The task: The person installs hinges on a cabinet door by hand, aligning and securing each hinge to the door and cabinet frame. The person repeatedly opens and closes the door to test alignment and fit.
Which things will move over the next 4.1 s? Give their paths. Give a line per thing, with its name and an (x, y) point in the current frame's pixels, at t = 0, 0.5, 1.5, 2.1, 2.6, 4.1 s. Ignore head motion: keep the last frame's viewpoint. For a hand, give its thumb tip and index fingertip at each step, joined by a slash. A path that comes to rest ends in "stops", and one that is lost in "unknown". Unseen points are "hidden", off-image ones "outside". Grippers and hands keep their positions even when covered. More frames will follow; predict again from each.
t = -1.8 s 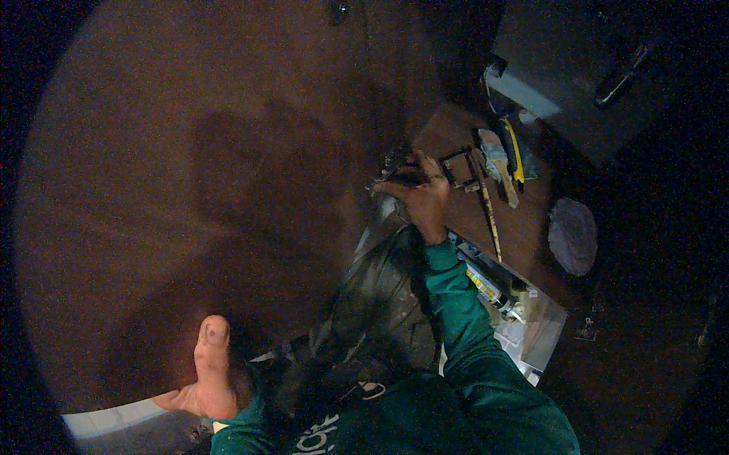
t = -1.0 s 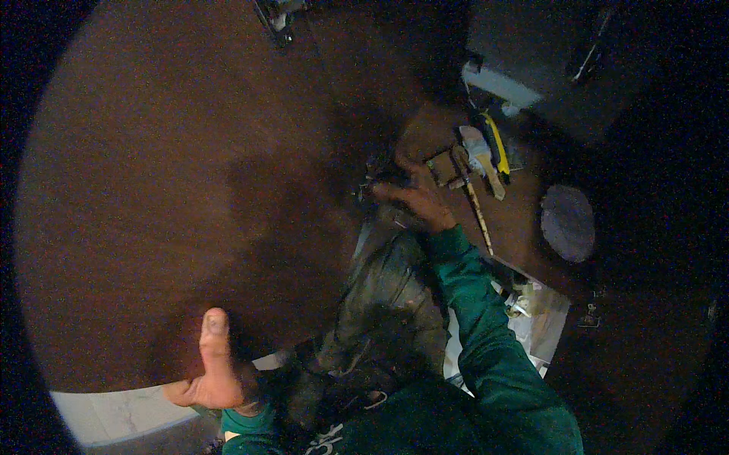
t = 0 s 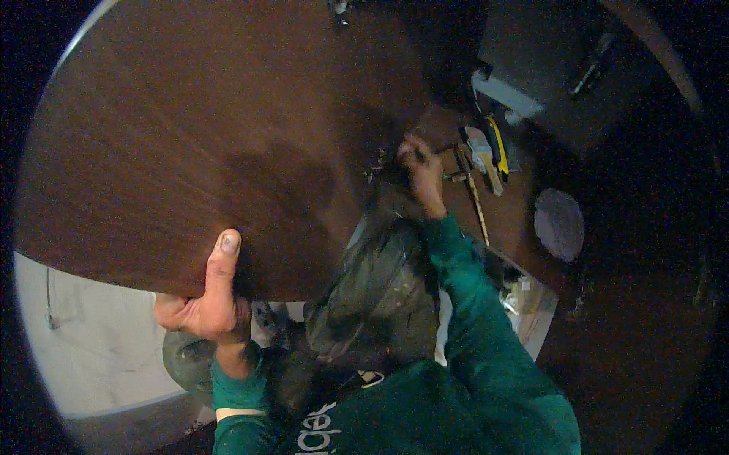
brown wooden cabinet door: (199, 142) (219, 164) (222, 180) (223, 183) (217, 174) (204, 167)
left hand: (222, 239)/(199, 230) (167, 269)/(142, 260) (209, 301)/(175, 293) (226, 303)/(186, 297) (265, 313)/(247, 302) (300, 312)/(248, 301)
right hand: (396, 149)/(411, 135) (370, 173)/(391, 143) (373, 163)/(404, 137) (369, 164)/(398, 134) (364, 168)/(387, 134) (368, 165)/(388, 132)

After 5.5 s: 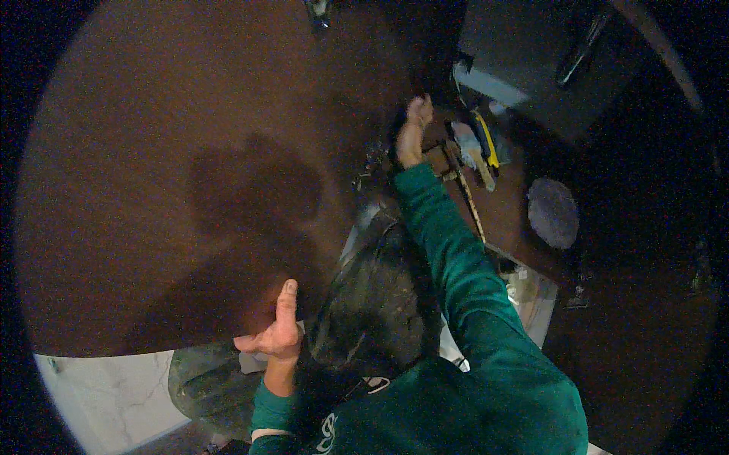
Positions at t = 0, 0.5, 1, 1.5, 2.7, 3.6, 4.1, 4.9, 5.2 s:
brown wooden cabinet door: (188, 176) (210, 150) (220, 165) (215, 142) (267, 184) (385, 174) (454, 162) (471, 161) (473, 153)
left hand: (291, 290)/(250, 270) (317, 266)/(267, 259) (326, 276)/(306, 274) (317, 263)/(291, 256) (379, 314)/(369, 313) (429, 305)/(407, 294) (465, 296)/(438, 275) (286, 311)/(273, 306) (242, 302)/(233, 310)
right hand: (416, 100)/(433, 97) (415, 100)/(423, 98) (384, 156)/(383, 155) (458, 173)/(440, 134) (431, 171)/(435, 157) (482, 292)/(462, 225) (471, 285)/(488, 266) (511, 246)/(530, 228) (518, 242)/(532, 222)

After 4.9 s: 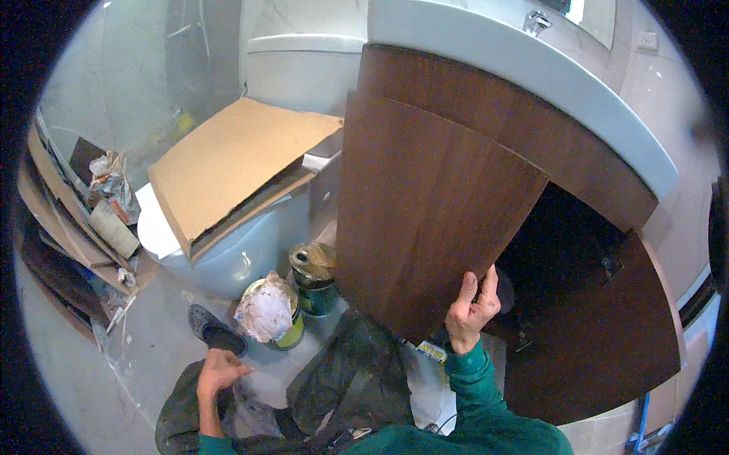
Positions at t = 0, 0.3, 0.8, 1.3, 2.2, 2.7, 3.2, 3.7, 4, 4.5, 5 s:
left hand: (249, 368)/(236, 363) (204, 354)/(193, 361) (199, 365)/(185, 374) (200, 369)/(184, 379) (196, 369)/(181, 379) (192, 370)/(178, 380) (194, 371)/(177, 379) (195, 370)/(179, 379) (193, 370)/(178, 377) (192, 372)/(177, 378) (187, 369)/(172, 379)
right hand: (472, 272)/(487, 254) (478, 267)/(489, 250) (499, 302)/(494, 288) (434, 325)/(457, 302) (461, 323)/(465, 315) (466, 320)/(468, 312) (466, 319)/(468, 311) (468, 308)/(469, 301) (481, 292)/(480, 285) (504, 258)/(497, 249) (503, 266)/(499, 259)

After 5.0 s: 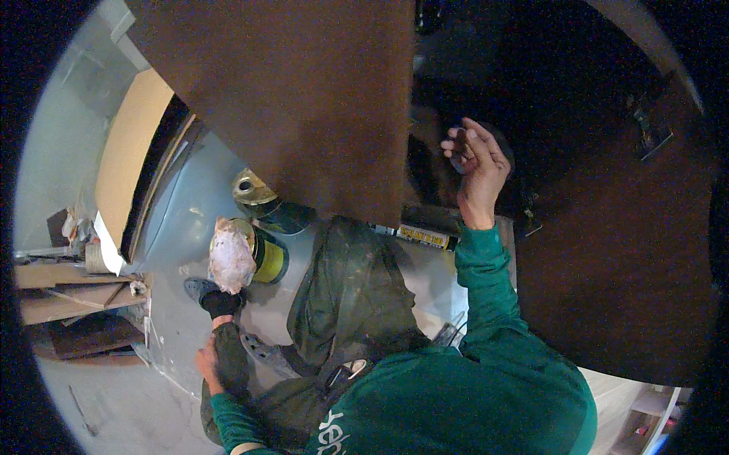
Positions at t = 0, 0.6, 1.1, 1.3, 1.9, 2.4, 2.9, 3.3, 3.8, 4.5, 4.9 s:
brown wooden cabinet door: (621, 239) (621, 239) (621, 239) (621, 239) (621, 239) (630, 235) (561, 163) (535, 106) stops
right hand: (472, 132)/(465, 122) (468, 159)/(462, 148) (470, 174)/(465, 165) (466, 183)/(462, 174) (472, 315)/(464, 315) (559, 294)/(551, 284) (448, 277)/(446, 275) (402, 286)/(405, 289) (364, 302)/(368, 301) (397, 276)/(395, 273) (431, 253)/(426, 236)

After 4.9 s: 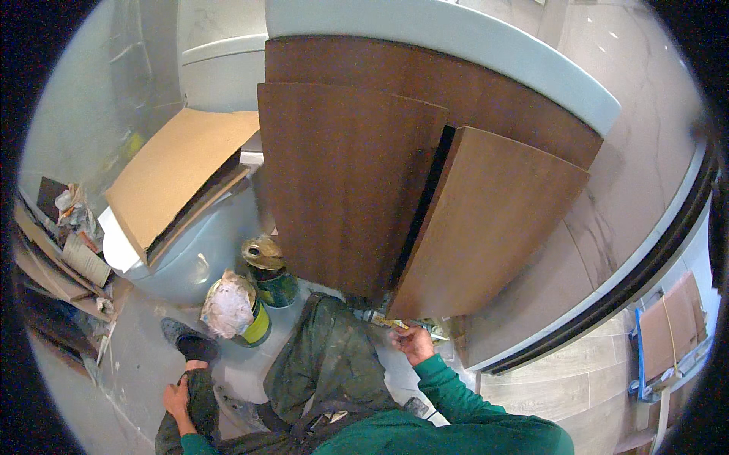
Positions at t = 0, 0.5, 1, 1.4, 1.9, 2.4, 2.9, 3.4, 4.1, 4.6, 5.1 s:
brown wooden cabinet door: (344, 188) (344, 188) (344, 188) (344, 188) (344, 188) (344, 188) (344, 188) (340, 192) (337, 187) (264, 274) (262, 216)
left hand: (184, 380)/(174, 391) (183, 379)/(174, 391) (183, 379)/(174, 392) (183, 380)/(174, 392) (181, 380)/(171, 393) (181, 380)/(170, 393) (181, 379)/(171, 393) (180, 378)/(171, 393) (182, 379)/(172, 391) (248, 328)/(207, 296) (295, 225)/(247, 206)
right hand: (403, 332)/(398, 320) (411, 325)/(408, 316) (410, 321)/(408, 309) (410, 320)/(409, 307) (412, 317)/(410, 305) (410, 315)/(405, 303) (379, 302)/(377, 298) (377, 293)/(374, 297) (384, 308)/(377, 303) (316, 328)/(312, 326) (303, 325)/(297, 322)

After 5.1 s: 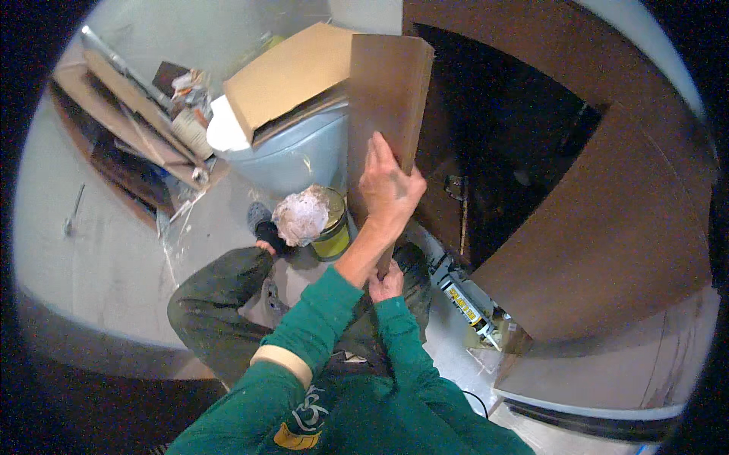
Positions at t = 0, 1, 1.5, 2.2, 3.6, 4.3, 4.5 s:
brown wooden cabinet door: (385, 142) (148, 261) (151, 273) (126, 299) (130, 288) (294, 171) (322, 175)
dark green tin with gold top: hidden (379, 192) (396, 172) (396, 172) (396, 172) (396, 172) hidden
lime green tin topped with a crumpled rag: (313, 222) (313, 222) (313, 222) (314, 225) (268, 217) hidden hidden
left hand: (416, 163)/(371, 127) (127, 379)/(111, 367) (112, 384)/(102, 372) (95, 414)/(88, 401) (101, 410)/(90, 397) (240, 296)/(215, 272) (291, 270)/(254, 230)
right hand: (382, 263)/(379, 258) (366, 217)/(367, 218) (360, 236)/(355, 244) (346, 220)/(331, 238) (264, 223)/(267, 219) (423, 179)/(405, 161) (414, 176)/(409, 165)

